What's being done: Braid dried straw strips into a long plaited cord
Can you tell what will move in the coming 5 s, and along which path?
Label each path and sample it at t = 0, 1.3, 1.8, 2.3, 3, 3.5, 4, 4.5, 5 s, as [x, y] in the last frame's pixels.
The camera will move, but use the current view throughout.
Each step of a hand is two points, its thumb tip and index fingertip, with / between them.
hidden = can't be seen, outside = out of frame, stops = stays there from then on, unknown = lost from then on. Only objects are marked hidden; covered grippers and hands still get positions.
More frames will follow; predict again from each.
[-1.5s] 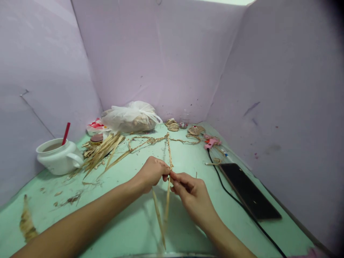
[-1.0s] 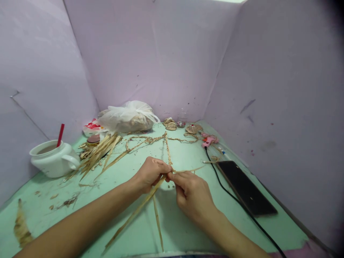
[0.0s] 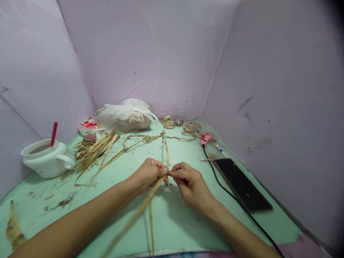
braided straw cord with loose strip ends: [168, 163] [171, 145] [146, 136] [150, 123] [151, 129] [151, 127] [150, 127] [151, 119] [155, 121]
left hand: [171, 169]/[168, 177] [164, 164]/[160, 170] unknown
right hand: [175, 178]/[166, 179] [162, 120]/[164, 122] [168, 122]/[172, 121] [154, 132]/[157, 130] [153, 128]/[150, 127] [153, 125]/[153, 125] [167, 121]/[169, 122] [174, 125]/[172, 121] [160, 123]/[160, 128]

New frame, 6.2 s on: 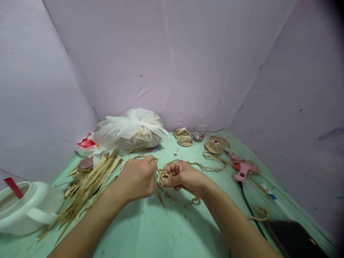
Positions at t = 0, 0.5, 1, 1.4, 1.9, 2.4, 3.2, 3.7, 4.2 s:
braided straw cord with loose strip ends: [160, 176] [164, 164] [161, 166] [160, 166] [160, 167] [169, 161] [177, 152] [177, 152] [178, 155]
left hand: [152, 171]/[151, 174] [161, 169]/[166, 167] [158, 167]/[158, 171] [158, 170]/[158, 174] [159, 164]/[158, 165] [176, 170]/[174, 167] [182, 158]/[181, 161] [179, 159]/[182, 159] [178, 161]/[179, 166]
right hand: [165, 185]/[165, 179] [167, 173]/[170, 172] [160, 172]/[160, 169] [161, 171]/[164, 169] [161, 165]/[160, 173] [169, 158]/[168, 164] [178, 149]/[179, 154] [178, 149]/[178, 153] [183, 153]/[180, 153]

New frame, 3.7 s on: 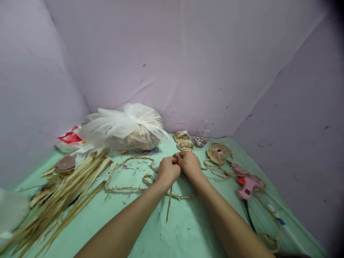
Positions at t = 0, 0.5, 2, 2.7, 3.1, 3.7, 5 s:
left hand: [177, 165]/[181, 166] [177, 169]/[176, 174] [175, 160]/[173, 163] [175, 163]/[173, 166] stops
right hand: [177, 154]/[176, 158] [182, 159]/[179, 159] [180, 161]/[180, 166] [187, 165]/[184, 166] [192, 169]/[188, 170] [175, 162]/[176, 165] [179, 162]/[178, 164]

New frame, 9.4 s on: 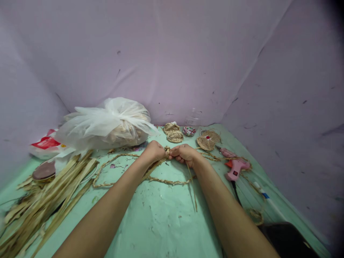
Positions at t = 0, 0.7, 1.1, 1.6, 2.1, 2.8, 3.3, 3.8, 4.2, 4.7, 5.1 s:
left hand: [165, 156]/[164, 157] [166, 156]/[162, 155] [166, 158]/[164, 157] [173, 156]/[166, 159] [172, 157]/[167, 152] [169, 157]/[169, 156] [167, 155]/[168, 154] [171, 153]/[165, 153] [170, 155]/[166, 154] stops

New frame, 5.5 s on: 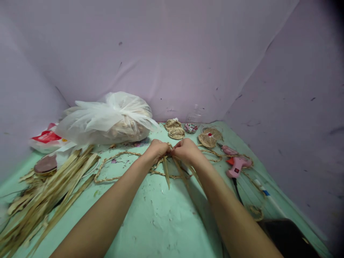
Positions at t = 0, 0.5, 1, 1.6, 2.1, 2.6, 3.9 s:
left hand: [171, 152]/[168, 150] [170, 152]/[165, 150] [167, 150]/[164, 149] [162, 151]/[163, 153] unknown
right hand: [174, 153]/[175, 155] [172, 154]/[172, 154] [168, 149]/[167, 151] [168, 153]/[168, 152] [170, 151]/[171, 154] [171, 152]/[171, 153] [169, 157]/[168, 159]

